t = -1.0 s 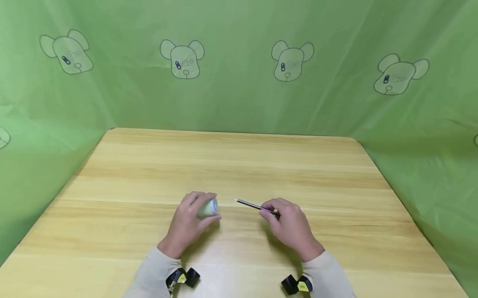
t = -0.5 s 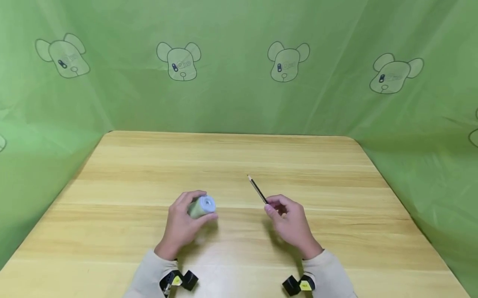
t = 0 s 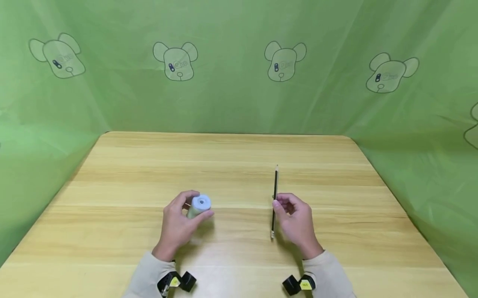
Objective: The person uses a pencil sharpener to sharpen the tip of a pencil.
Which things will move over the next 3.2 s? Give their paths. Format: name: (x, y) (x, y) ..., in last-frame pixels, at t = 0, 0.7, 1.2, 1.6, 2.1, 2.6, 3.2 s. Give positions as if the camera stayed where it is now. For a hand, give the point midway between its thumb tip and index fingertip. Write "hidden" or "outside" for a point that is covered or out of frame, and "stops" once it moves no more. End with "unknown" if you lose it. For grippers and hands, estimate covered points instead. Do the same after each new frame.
black striped pencil: (275, 202) (287, 204) (284, 212) (282, 215) stops
right hand: (285, 199) (298, 197) (295, 205) (292, 208) stops

